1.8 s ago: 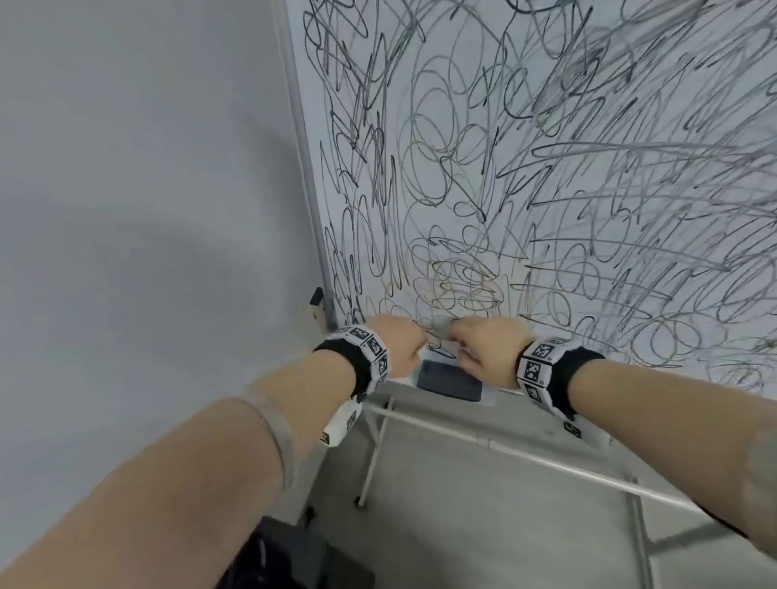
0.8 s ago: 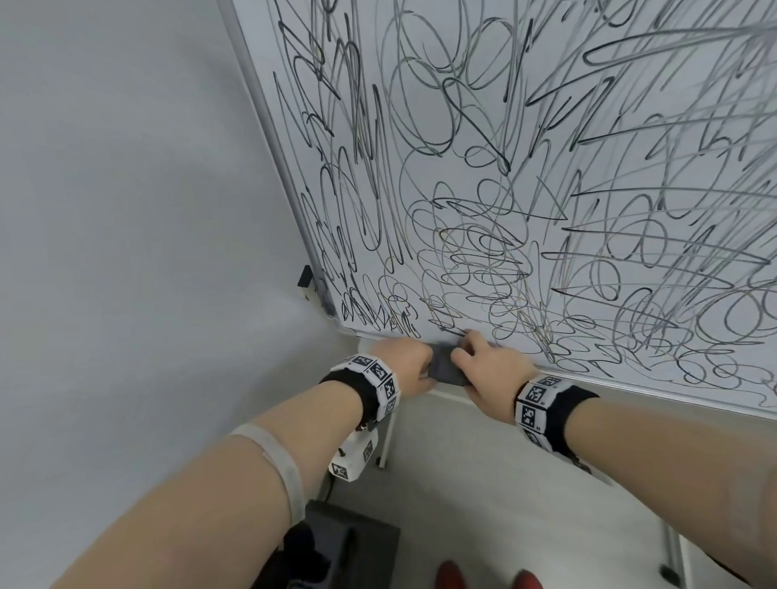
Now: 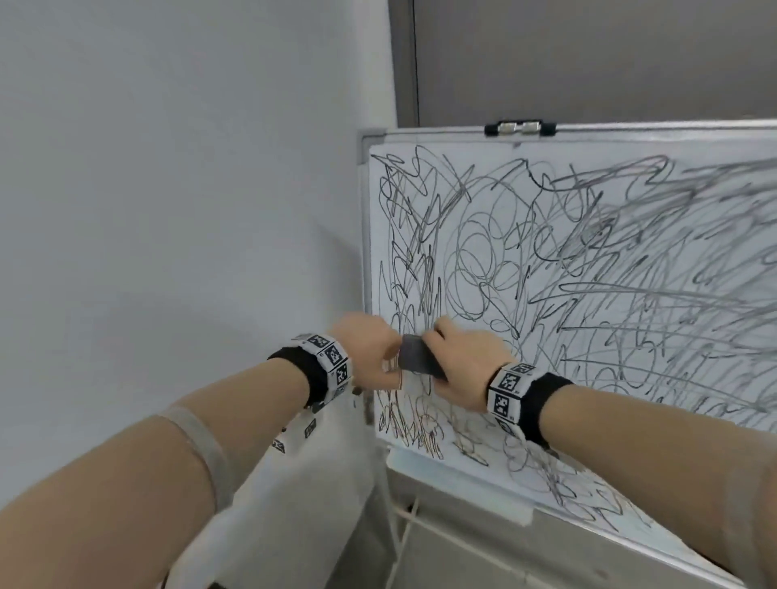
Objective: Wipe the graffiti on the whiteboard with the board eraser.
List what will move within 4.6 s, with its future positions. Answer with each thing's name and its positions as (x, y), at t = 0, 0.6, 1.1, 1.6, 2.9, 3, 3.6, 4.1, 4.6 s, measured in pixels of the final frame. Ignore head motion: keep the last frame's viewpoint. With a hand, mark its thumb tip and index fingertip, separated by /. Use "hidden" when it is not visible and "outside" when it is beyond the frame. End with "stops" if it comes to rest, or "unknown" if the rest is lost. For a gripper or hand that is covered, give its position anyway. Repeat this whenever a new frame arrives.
dark gray board eraser: (420, 356) (403, 145) (381, 176) (379, 146) (440, 154) (444, 182) (456, 162) (477, 164) (491, 190)
left hand: (397, 372)/(383, 363) (378, 153)/(398, 107) (373, 162)/(391, 107) (378, 160)/(390, 114) (373, 156)/(411, 139) (374, 151)/(410, 141) (373, 148)/(414, 140) (380, 132)/(416, 137) (433, 117)/(478, 130)
right hand: (434, 377)/(432, 343) (449, 173)/(409, 155) (421, 192)/(384, 185) (420, 170)/(379, 155) (475, 177)/(440, 164) (483, 191)/(446, 183) (488, 182)/(468, 159) (513, 181)/(480, 156) (525, 203)/(488, 185)

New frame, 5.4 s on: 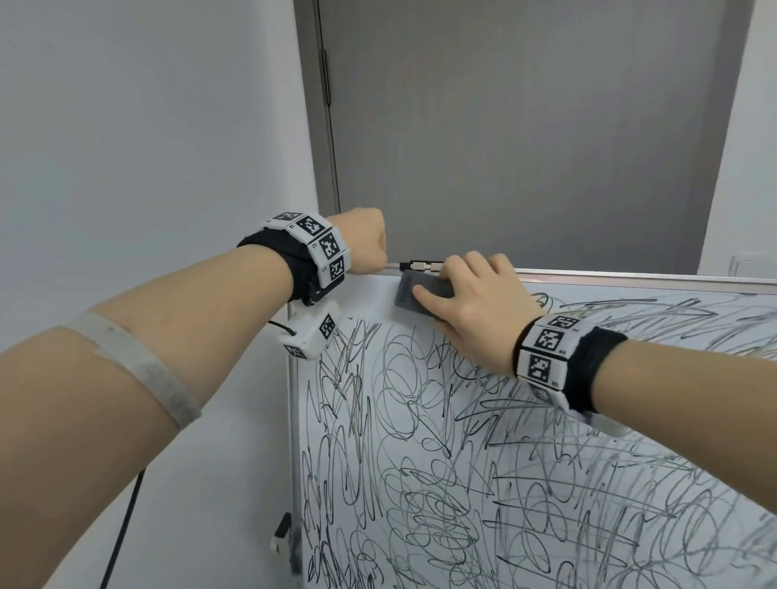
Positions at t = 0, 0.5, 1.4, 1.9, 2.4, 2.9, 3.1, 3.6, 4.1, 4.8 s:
dark gray board eraser: (425, 294) (418, 294) (490, 308) (473, 311) (479, 324) (543, 315) (530, 302) (556, 309) (645, 316) (691, 310)
left hand: (367, 257)/(377, 255) (363, 259)/(374, 271) (459, 255)/(464, 270) (479, 259)/(480, 250) (518, 240)/(495, 269) (535, 237)/(495, 262) (537, 238)/(495, 262) (535, 241)/(493, 258) (558, 239)/(521, 261) (617, 254)/(598, 260)
right hand: (449, 317)/(426, 289) (449, 317)/(423, 289) (516, 330)/(488, 305) (508, 331)/(473, 312) (502, 347)/(475, 323) (557, 338)/(539, 305) (547, 325)/(527, 294) (569, 332)/(551, 302) (658, 336)/(636, 306) (705, 330)/(680, 298)

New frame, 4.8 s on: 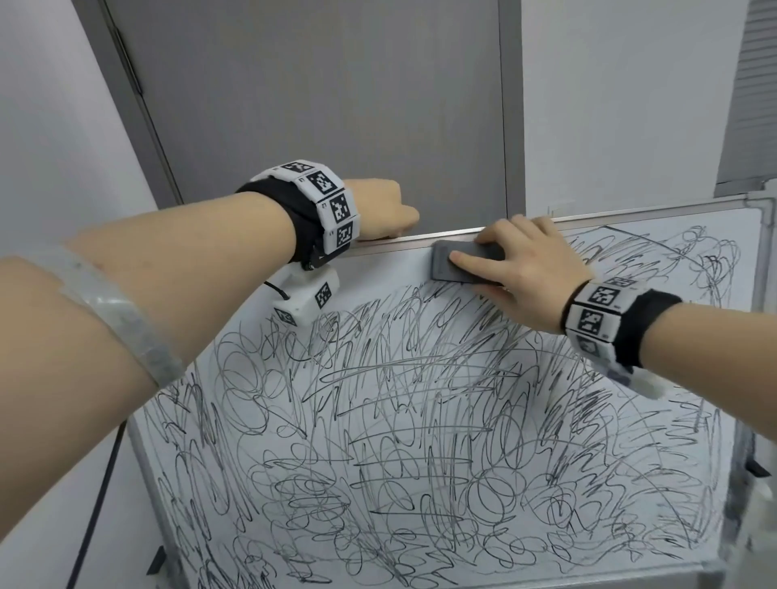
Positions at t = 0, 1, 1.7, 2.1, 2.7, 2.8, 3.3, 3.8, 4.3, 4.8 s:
dark gray board eraser: (465, 261) (421, 282) (427, 289) (446, 282) (507, 255) (531, 247) (565, 252) (539, 268) (542, 271) (611, 259)
left hand: (401, 222)/(378, 230) (392, 238)/(378, 221) (387, 240)/(368, 224) (397, 239)/(375, 227) (456, 232)/(472, 250) (452, 227)/(456, 237) (455, 223)/(461, 210) (461, 221)/(466, 221) (477, 228)/(469, 234) (529, 220)/(562, 233)
right hand: (475, 276)/(457, 253) (439, 298)/(415, 279) (440, 305)/(416, 283) (466, 298)/(438, 280) (518, 275)/(498, 246) (545, 270)/(524, 239) (575, 271)/(558, 244) (566, 286)/(533, 263) (562, 290)/(533, 268) (631, 280)/(608, 254)

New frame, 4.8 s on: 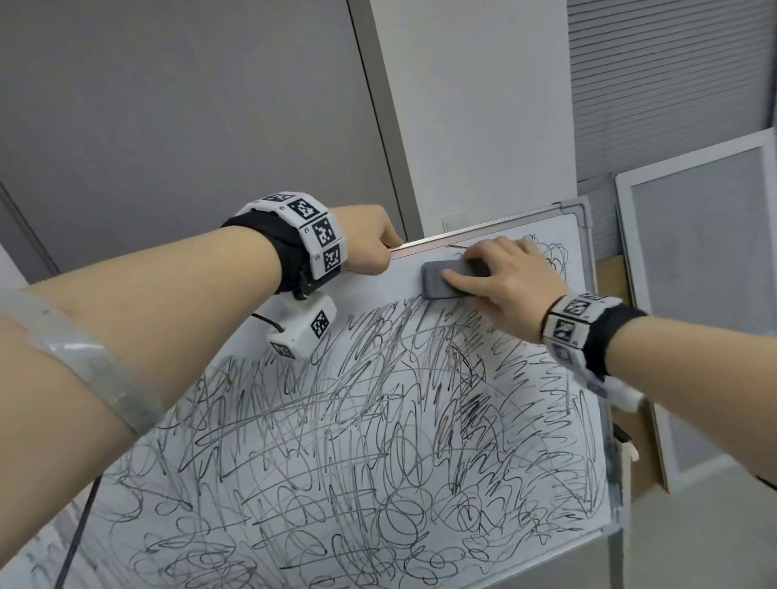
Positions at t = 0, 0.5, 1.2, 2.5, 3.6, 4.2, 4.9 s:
dark gray board eraser: (454, 278) (413, 285) (441, 269) (546, 243) (554, 273) (571, 262) (537, 291)
left hand: (365, 256)/(406, 261) (372, 257)/(403, 260) (394, 261)/(444, 248) (450, 223)/(458, 217) (479, 236)/(521, 208) (485, 236)/(502, 225) (482, 249)/(496, 230)
right hand: (474, 294)/(450, 274) (429, 297)/(407, 279) (461, 282)/(433, 262) (564, 259)/(541, 234) (560, 299)/(557, 260) (567, 291)/(584, 264) (533, 316)/(546, 293)

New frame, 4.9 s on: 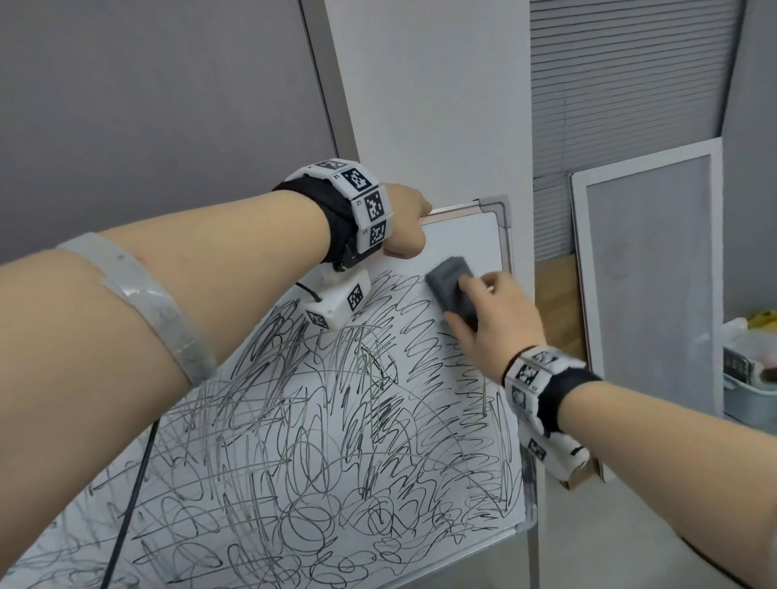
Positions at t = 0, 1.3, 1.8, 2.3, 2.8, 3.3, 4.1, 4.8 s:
dark gray board eraser: (455, 291) (406, 328) (399, 296) (383, 290) (365, 321) (340, 337) (316, 302) (295, 309)
left hand: (393, 245)/(416, 225) (343, 243)/(365, 248) (308, 234)/(366, 230) (302, 245)/(366, 233) (262, 256)/(334, 254) (263, 263)/(328, 257) (266, 257)/(330, 237) (188, 268)/(226, 262)
right hand: (449, 319)/(465, 294) (419, 344)/(404, 320) (414, 310)/(400, 289) (403, 306)/(382, 284) (390, 332)/(364, 315) (372, 345)/(341, 331) (344, 320)/(317, 298) (325, 326)/(293, 302)

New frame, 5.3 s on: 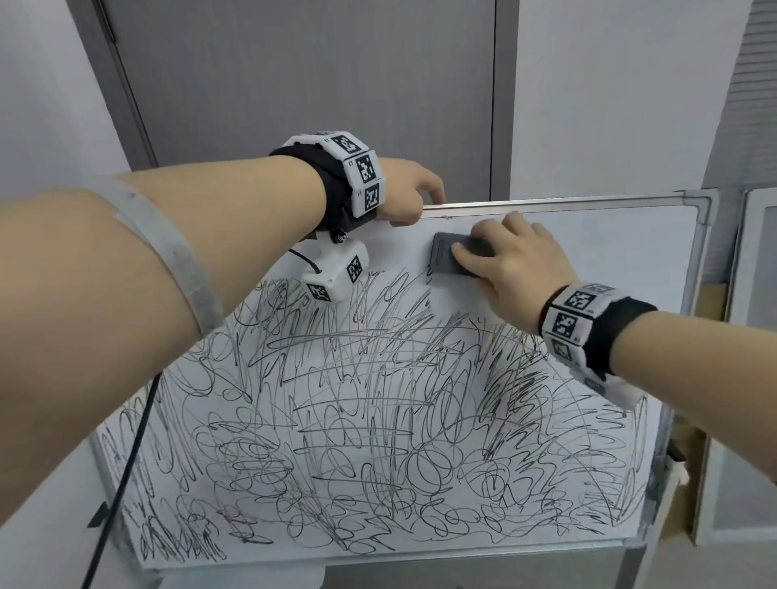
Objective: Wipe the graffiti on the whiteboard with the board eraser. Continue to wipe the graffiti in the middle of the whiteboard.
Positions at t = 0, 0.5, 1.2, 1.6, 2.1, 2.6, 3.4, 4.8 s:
dark gray board eraser: (460, 255) (429, 300) (411, 280) (386, 305) (370, 317) (368, 278) (343, 281) (289, 285)
left hand: (393, 217)/(438, 211) (375, 209)/(419, 206) (334, 226)/(374, 215) (317, 231)/(356, 204) (278, 250)/(309, 216) (266, 244)/(304, 212) (233, 247)/(269, 218) (229, 258)/(268, 211)
right hand: (484, 275)/(463, 248) (459, 314)/(431, 293) (435, 299)/(413, 274) (416, 318)/(391, 299) (404, 329)/(375, 313) (395, 296)/(370, 271) (373, 300)/(346, 276) (319, 303)/(291, 280)

